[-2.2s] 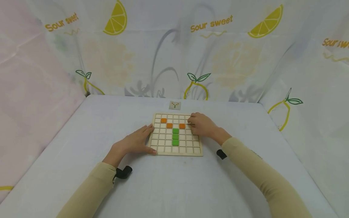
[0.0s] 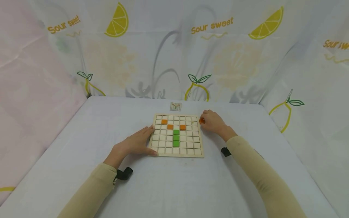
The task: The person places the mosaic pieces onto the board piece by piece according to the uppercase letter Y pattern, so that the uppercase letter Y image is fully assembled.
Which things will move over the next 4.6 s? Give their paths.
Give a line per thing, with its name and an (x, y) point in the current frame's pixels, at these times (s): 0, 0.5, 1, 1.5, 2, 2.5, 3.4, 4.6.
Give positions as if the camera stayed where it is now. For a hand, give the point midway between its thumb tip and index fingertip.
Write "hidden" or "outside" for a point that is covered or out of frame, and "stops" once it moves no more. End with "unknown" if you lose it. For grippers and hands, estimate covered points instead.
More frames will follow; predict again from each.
orange square mosaic tile: (201, 122) (202, 121) (200, 120) (196, 120) (192, 121) (191, 121) stops
right hand: (200, 122) (199, 121) (198, 122) (193, 121) (190, 122) stops

